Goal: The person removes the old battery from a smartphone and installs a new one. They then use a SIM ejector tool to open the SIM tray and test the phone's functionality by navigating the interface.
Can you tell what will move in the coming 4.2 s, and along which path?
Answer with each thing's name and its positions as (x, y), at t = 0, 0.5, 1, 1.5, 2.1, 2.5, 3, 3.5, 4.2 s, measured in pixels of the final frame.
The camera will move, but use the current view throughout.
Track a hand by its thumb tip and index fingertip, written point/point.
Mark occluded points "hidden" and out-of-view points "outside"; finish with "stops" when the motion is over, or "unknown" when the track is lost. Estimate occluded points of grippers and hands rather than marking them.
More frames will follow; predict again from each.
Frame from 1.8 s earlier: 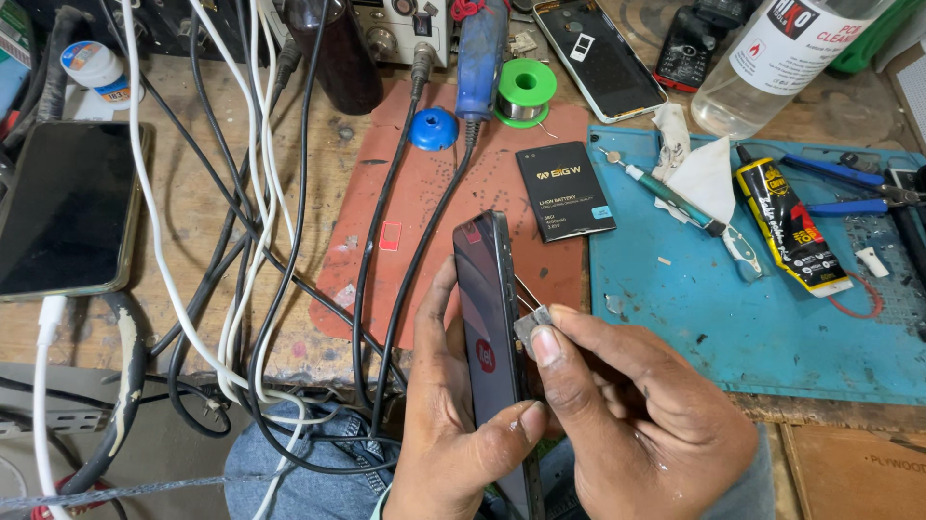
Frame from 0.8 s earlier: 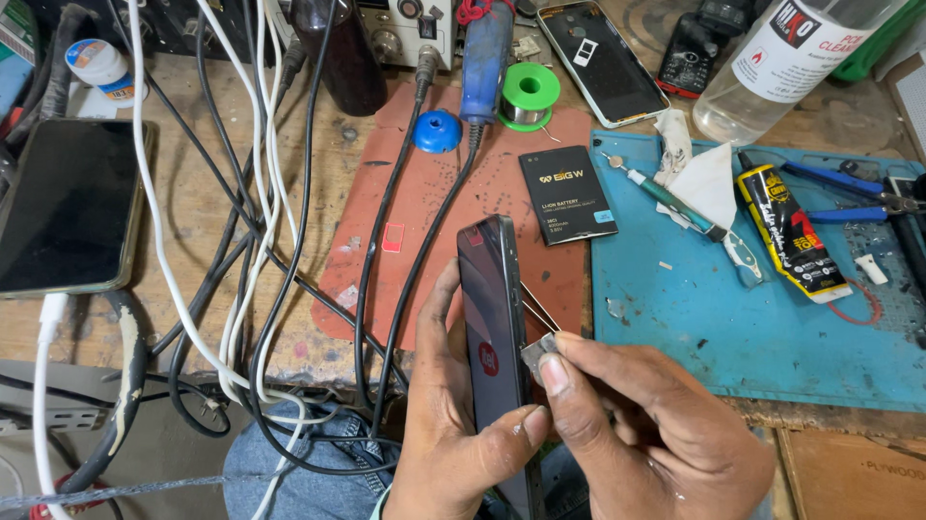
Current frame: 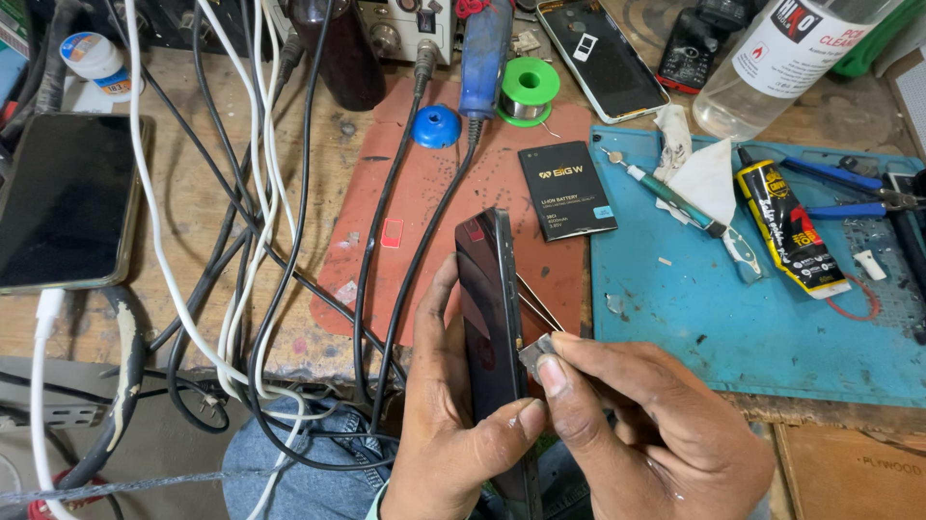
small flat metal blade: (537, 355) (536, 338) (540, 323) (542, 340) (542, 328) (540, 336) (544, 341) (538, 324) (547, 343)
right hand: (548, 365)/(562, 328) (552, 355)/(570, 319) (560, 349)/(575, 314) (557, 350)/(571, 315) (561, 349)/(576, 313) (557, 350)/(571, 316) (554, 344)/(573, 312) (561, 345)/(578, 311) (557, 350)/(571, 315)

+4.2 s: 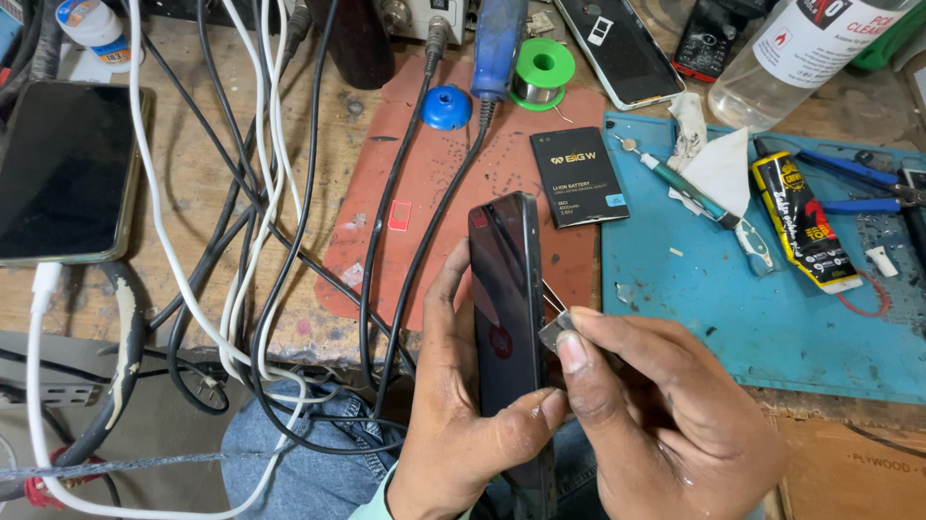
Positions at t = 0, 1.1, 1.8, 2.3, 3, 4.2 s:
small flat metal blade: (557, 332) (552, 333) (544, 315) (544, 317) (546, 314) (568, 332)
left hand: (560, 394)/(475, 240) (550, 397)/(476, 244) (537, 406)/(480, 245) (548, 403)/(482, 244) (544, 403)/(481, 245) (564, 408)/(481, 242)
right hand: (566, 339)/(583, 304) (567, 336)/(583, 304) (561, 331)/(581, 295) (561, 331)/(582, 298) (569, 330)/(587, 297) (582, 339)/(602, 307)

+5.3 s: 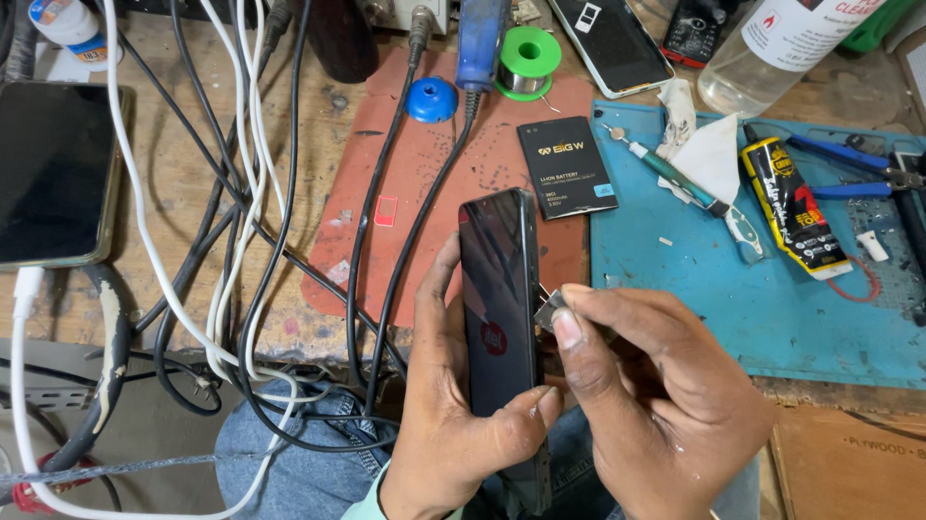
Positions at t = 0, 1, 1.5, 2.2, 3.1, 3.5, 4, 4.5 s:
black smartphone with orange battery: (503, 342) (500, 346) (502, 346) (441, 336) (455, 336) (528, 332) (537, 319) (531, 320)
small flat metal blade: (550, 311) (548, 334) (550, 334) (641, 266) (621, 277) (620, 274) (621, 274) (630, 255)
left hand: (542, 401)/(462, 239) (543, 394)/(465, 231) (539, 396)/(466, 231) (371, 357)/(497, 277) (437, 359)/(494, 264) (584, 385)/(458, 224) (570, 351)/(476, 226) (495, 305)/(465, 232)
right hand: (573, 336)/(593, 300) (567, 344)/(582, 305) (566, 344)/(578, 307) (656, 272)/(665, 252) (630, 285)/(643, 263) (633, 282)/(642, 261) (632, 279)/(645, 260) (637, 270)/(659, 245)

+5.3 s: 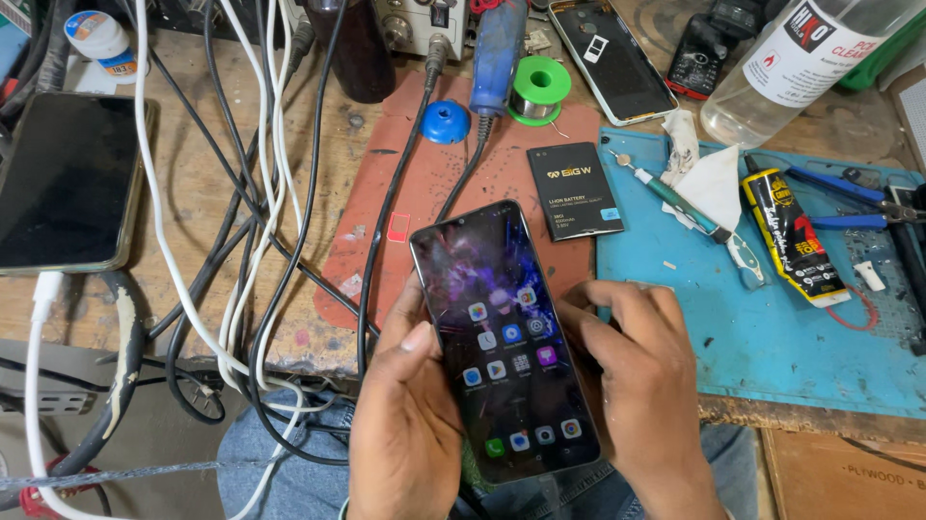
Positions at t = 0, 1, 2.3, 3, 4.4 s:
metal tweezers: hidden (582, 362) (671, 383) (601, 366) (620, 454)
left hand: (414, 333)/(444, 265) (383, 323)/(449, 251) (370, 329)/(455, 255) stops
right hand: (563, 347)/(563, 305) (544, 345)/(558, 327) (619, 370)/(608, 385) (569, 374)/(572, 359) (565, 433)/(590, 454)

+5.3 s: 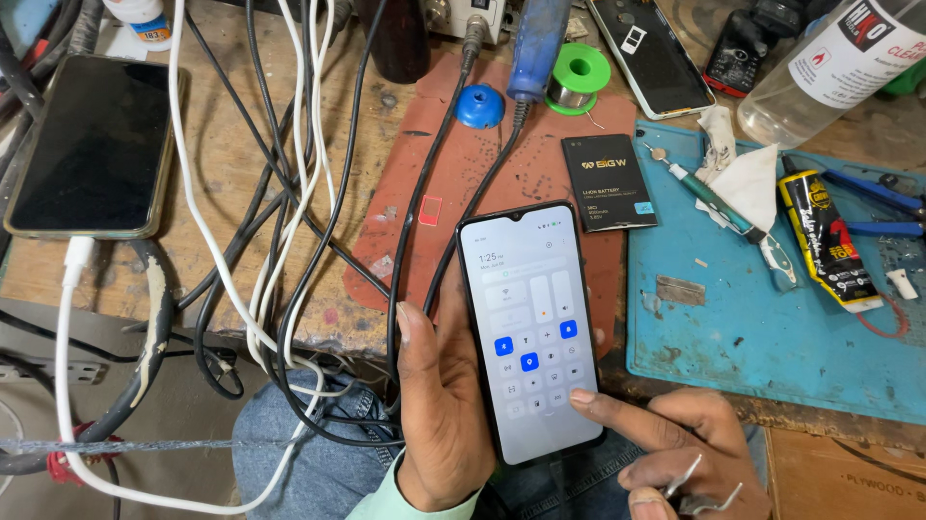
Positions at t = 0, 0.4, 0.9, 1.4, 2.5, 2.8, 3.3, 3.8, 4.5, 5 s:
metal tweezers: (692, 495) (688, 504) (683, 515) (608, 292) (683, 383) (646, 389) (678, 387) (663, 305) (666, 395) (685, 401)
left hand: (395, 308)/(506, 235) (393, 310)/(487, 245) (395, 304)/(514, 238) (401, 306)/(486, 236) (400, 304)/(490, 237) (401, 305)/(486, 241) (404, 303)/(485, 241) (405, 300)/(496, 234) (402, 301)/(486, 241) (402, 302)/(489, 242)
right hand: (620, 463)/(636, 478) (565, 486)/(595, 499) (585, 493)/(625, 498) (571, 306)/(583, 226) (620, 377)/(627, 403) (595, 391)/(618, 411) (621, 378)/(624, 404) (624, 339)/(619, 347) (613, 382)/(627, 406) (627, 396)/(631, 408)

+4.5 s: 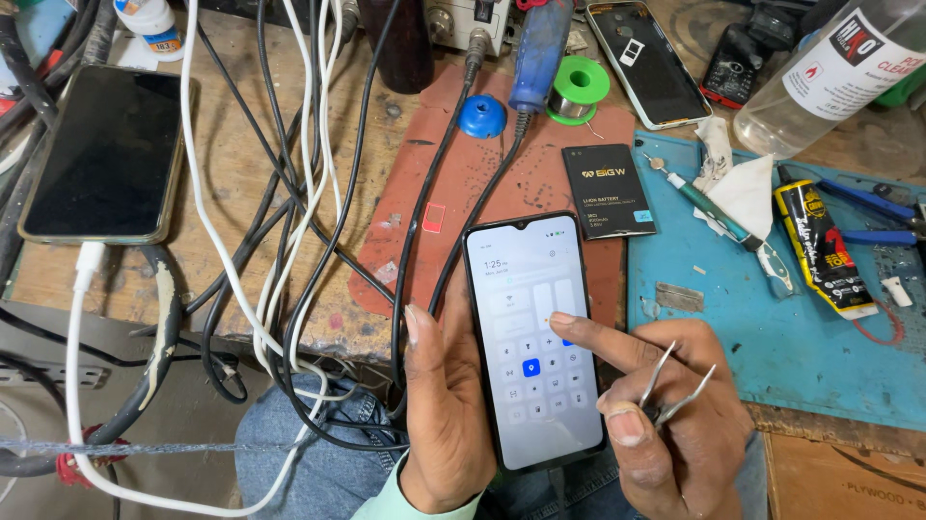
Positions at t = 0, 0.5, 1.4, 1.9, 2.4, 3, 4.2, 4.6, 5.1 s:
black smartphone with orange battery: (534, 342) (535, 341) (536, 343) (537, 343) (537, 342) (536, 343) (537, 342) (530, 344) (516, 357)
metal tweezers: (666, 400) (684, 406) (642, 358) (701, 332) (680, 376) (665, 366) (658, 330) (797, 382) (661, 335)
left hand: (406, 307)/(489, 248) (407, 308)/(491, 249) (409, 310)/(486, 244) (411, 309)/(496, 243) (409, 309)/(490, 247) (409, 310)/(495, 247) (409, 307)/(495, 240) (401, 303)/(519, 242) (389, 301)/(486, 248)
right hand: (614, 388)/(628, 412) (628, 401)/(631, 413) (597, 357)/(608, 378) (647, 334)/(634, 351) (626, 381)/(627, 392) (611, 362)/(612, 386) (611, 341)/(609, 356) (735, 381)/(713, 357) (675, 374)/(670, 328)

